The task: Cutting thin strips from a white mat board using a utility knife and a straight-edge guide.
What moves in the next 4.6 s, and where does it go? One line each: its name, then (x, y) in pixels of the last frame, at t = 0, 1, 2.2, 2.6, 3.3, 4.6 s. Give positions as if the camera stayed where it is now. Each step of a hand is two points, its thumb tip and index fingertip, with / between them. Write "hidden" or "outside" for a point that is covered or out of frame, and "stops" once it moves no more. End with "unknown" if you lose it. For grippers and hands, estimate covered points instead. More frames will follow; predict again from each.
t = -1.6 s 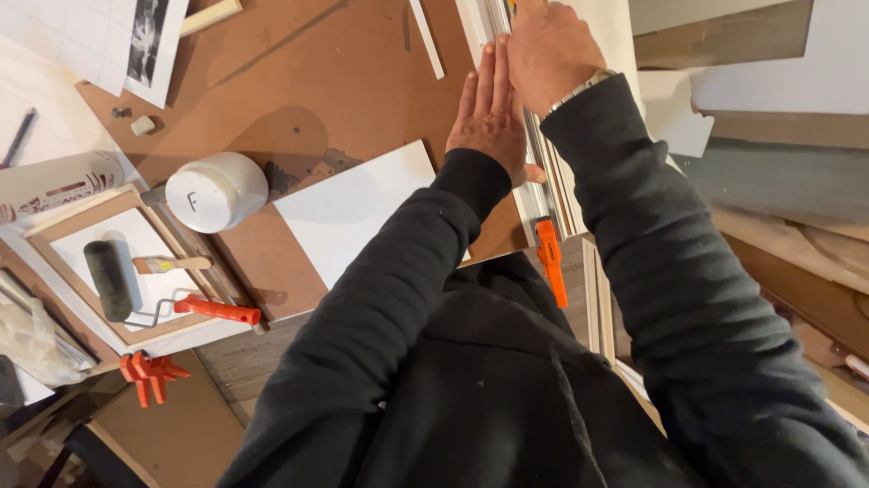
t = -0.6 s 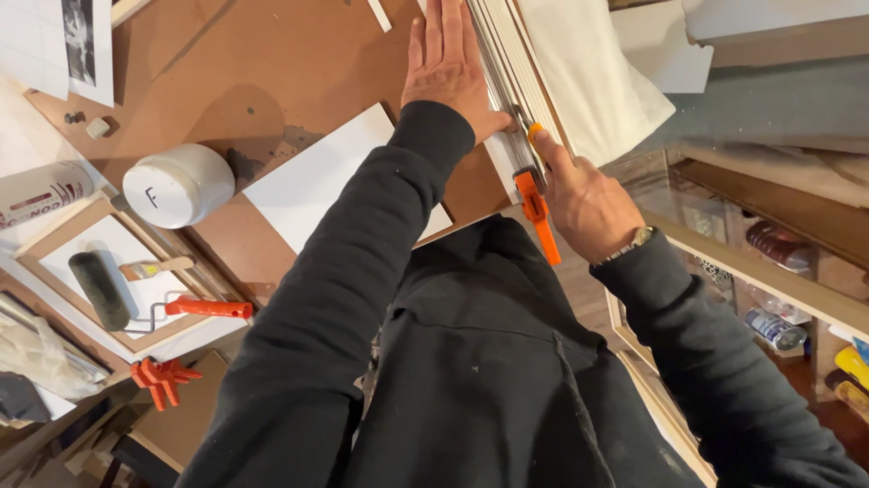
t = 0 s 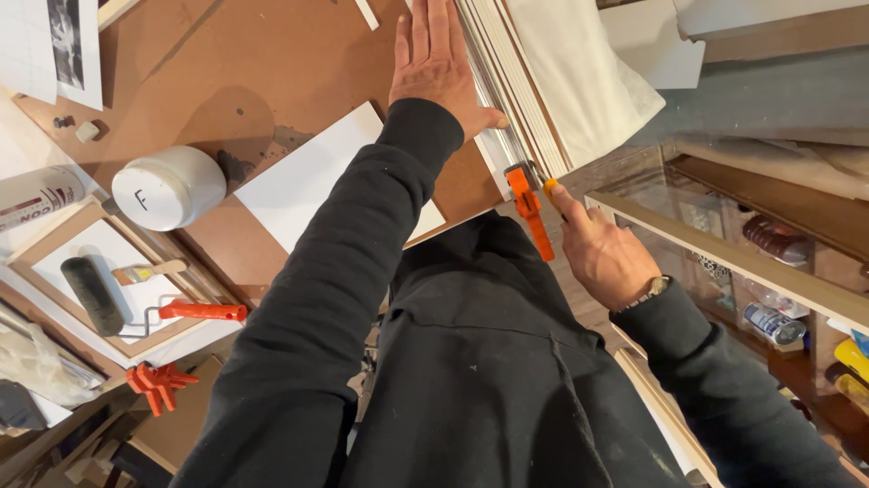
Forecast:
yellow and black utility knife: (555, 192) (607, 271) outside outside (545, 163) (565, 199)
right hand: (567, 232)/(559, 186) (617, 295)/(612, 268) outside outside (561, 195)/(551, 156) (567, 229)/(570, 195)

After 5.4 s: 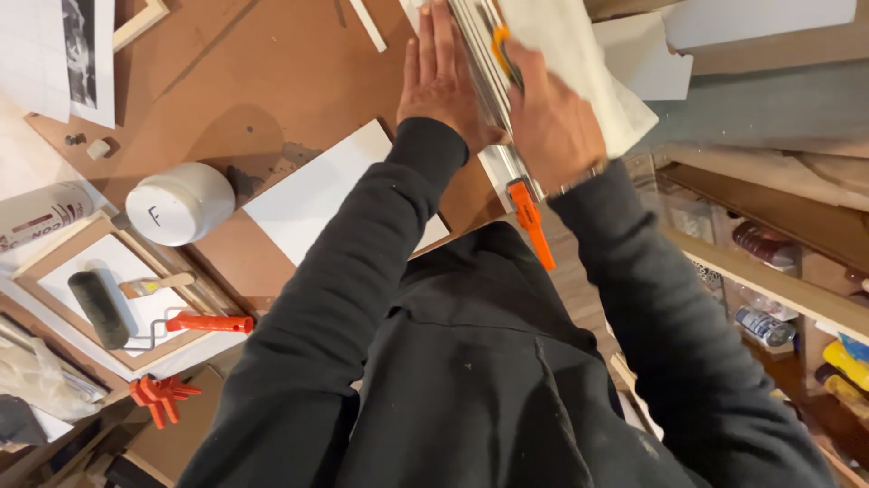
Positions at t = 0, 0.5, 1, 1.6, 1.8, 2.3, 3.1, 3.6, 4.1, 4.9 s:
yellow and black utility knife: (508, 57) hidden hidden (584, 259) (592, 245) (561, 208) (579, 209) (575, 207) (368, 104) (216, 80)
orange spring clamp: (530, 221) (530, 221) (530, 221) (530, 221) (530, 221) (530, 221) (530, 221) (530, 221) (529, 195) (528, 211)
left hand: (505, 133)/(445, 18) (511, 139)/(450, 17) (513, 138)/(454, 14) (515, 129)/(454, 14) (516, 133)/(453, 14) (514, 131)/(449, 14) (514, 133)/(447, 20) (516, 130)/(454, 21) (381, 120)/(362, 93) (266, 93)/(212, 51)
right hand: (512, 94)/(516, 44) outside outside (597, 276)/(588, 248) (598, 278)/(595, 249) (568, 234)/(573, 203) (569, 230)/(594, 205) (575, 222)/(578, 214) (527, 229)/(533, 206) (521, 240)/(536, 225)

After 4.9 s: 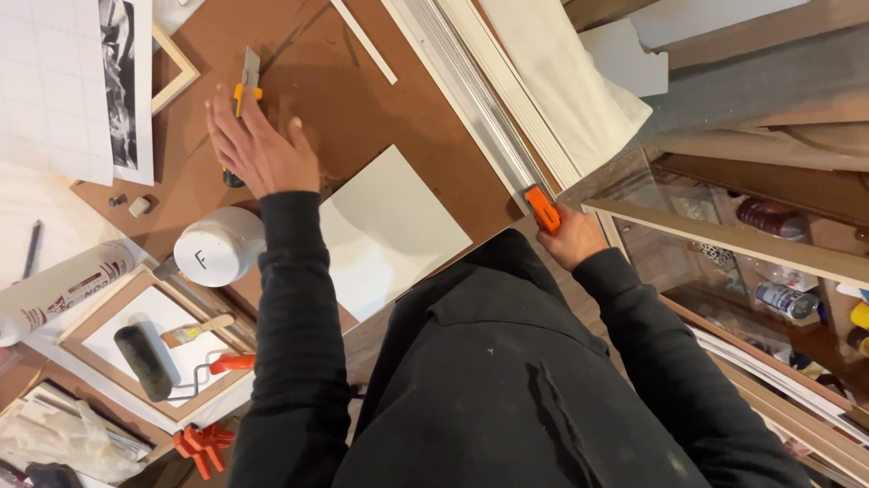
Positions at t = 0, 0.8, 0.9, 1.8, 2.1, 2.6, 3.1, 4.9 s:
yellow and black utility knife: (243, 119) (265, 143) stops
orange spring clamp: (543, 210) (436, 170) (378, 116) (274, 55) stops
white rectangular board: (384, 230) (384, 230) (384, 230) (384, 230) (384, 230) (391, 260) (382, 273) (43, 236)
left hand: (295, 123)/(248, 90) (450, 194)/(429, 171) (394, 150)/(350, 115) (369, 223)/(321, 197) (356, 301)/(322, 296) (341, 304)/(330, 278) (340, 313)/(337, 295) (10, 352)/(32, 332)
right hand: (542, 237)/(554, 221) (488, 256)/(487, 216) (504, 221)/(506, 192) (510, 200)/(518, 174) (467, 233)/(466, 210) (491, 224)/(486, 203) (477, 227)/(473, 219) (470, 221)/(467, 216)

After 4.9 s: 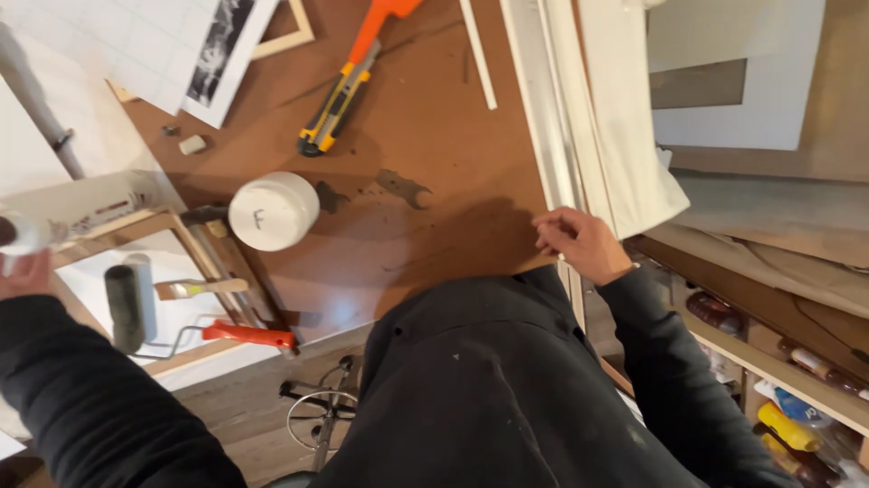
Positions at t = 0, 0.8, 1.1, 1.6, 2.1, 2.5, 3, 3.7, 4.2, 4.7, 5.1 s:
long metal straight-edge guide: (549, 115) (549, 115) (580, 148) (580, 145) (573, 146) (574, 149) (747, 132) (715, 113) (684, 105) (681, 113) (728, 100)
left hand: outside (599, 259)/(584, 230) (606, 257)/(589, 223) (599, 254)/(588, 226) (585, 256)/(584, 229) (579, 247)/(573, 229) (645, 235)/(656, 197) (645, 234)/(639, 210) (645, 225)/(632, 215) (650, 214)/(639, 201) (594, 127)/(586, 97)
right hand: (545, 231)/(537, 227) (627, 226)/(633, 207) (620, 225)/(628, 207) (610, 229)/(624, 213) (604, 226)/(614, 218) (597, 236)/(604, 220) (749, 223)/(744, 208) (758, 188)/(746, 179) (742, 181)/(731, 175) (741, 191)/(731, 183) (736, 199)/(738, 191)

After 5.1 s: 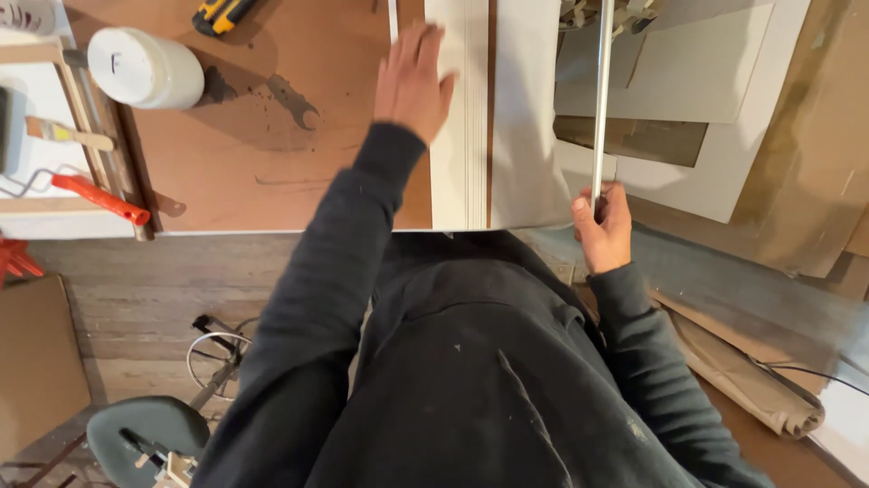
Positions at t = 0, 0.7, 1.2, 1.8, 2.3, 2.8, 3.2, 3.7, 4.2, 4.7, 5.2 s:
yellow and black utility knife: (224, 12) (224, 12) (224, 12) (224, 12) (224, 12) (224, 12) (224, 12) (224, 12) (224, 12) (224, 12) (314, 2)
long metal straight-edge guide: (602, 102) (657, 100) (595, 106) (576, 134) (569, 135) (573, 131) (562, 114) (554, 110) (564, 116) stops
long white mat board with cut strips: (459, 102) (468, 115) (473, 122) (487, 142) (459, 142) (420, 179) (402, 152) (397, 160) (403, 159) stops
right hand: (576, 202)/(587, 198) (602, 231)/(606, 228) (587, 226)/(593, 216) (586, 233)/(590, 223) (575, 229)/(581, 220) (558, 214)/(586, 203) (544, 193)/(585, 176) (546, 188)/(575, 167) (523, 191)/(531, 172) (520, 191)/(530, 170) (527, 198)/(536, 179)

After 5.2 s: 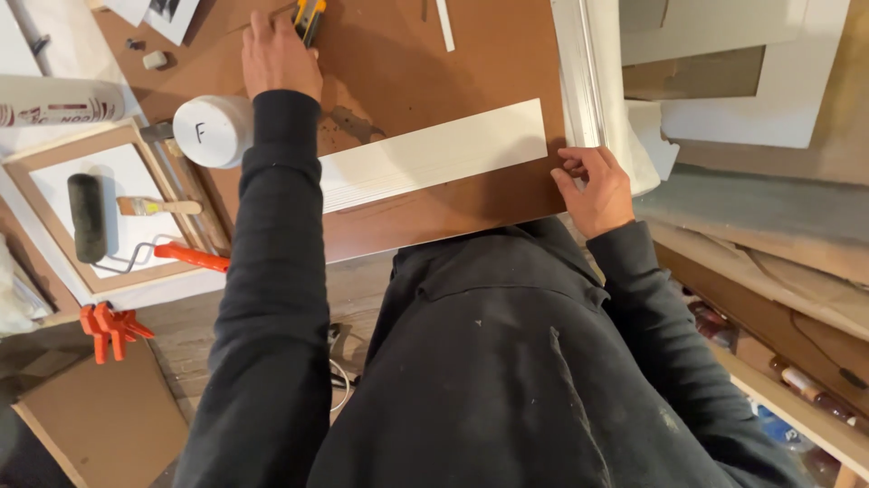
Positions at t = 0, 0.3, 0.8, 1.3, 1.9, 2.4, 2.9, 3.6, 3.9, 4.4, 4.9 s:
yellow and black utility knife: (307, 22) (406, 90) (623, 158) (583, 167) (583, 162) (583, 160) (612, 132) (582, 120) stops
left hand: (315, 56)/(282, 19) (397, 134)/(379, 110) (528, 168)/(527, 112) (537, 162)/(542, 119) (538, 160)/(543, 118) (540, 160)/(544, 117) (540, 160)/(543, 117) (536, 156)/(534, 107) stops
right hand: (558, 174)/(564, 153) (531, 196)/(532, 175) (597, 171)/(603, 170) (557, 192)/(576, 184) (555, 189)/(575, 182) (557, 188)/(576, 181) (598, 157)/(605, 134) (596, 132)/(587, 114) (599, 129)/(590, 112) (602, 132)/(606, 111) (611, 133)/(612, 113)

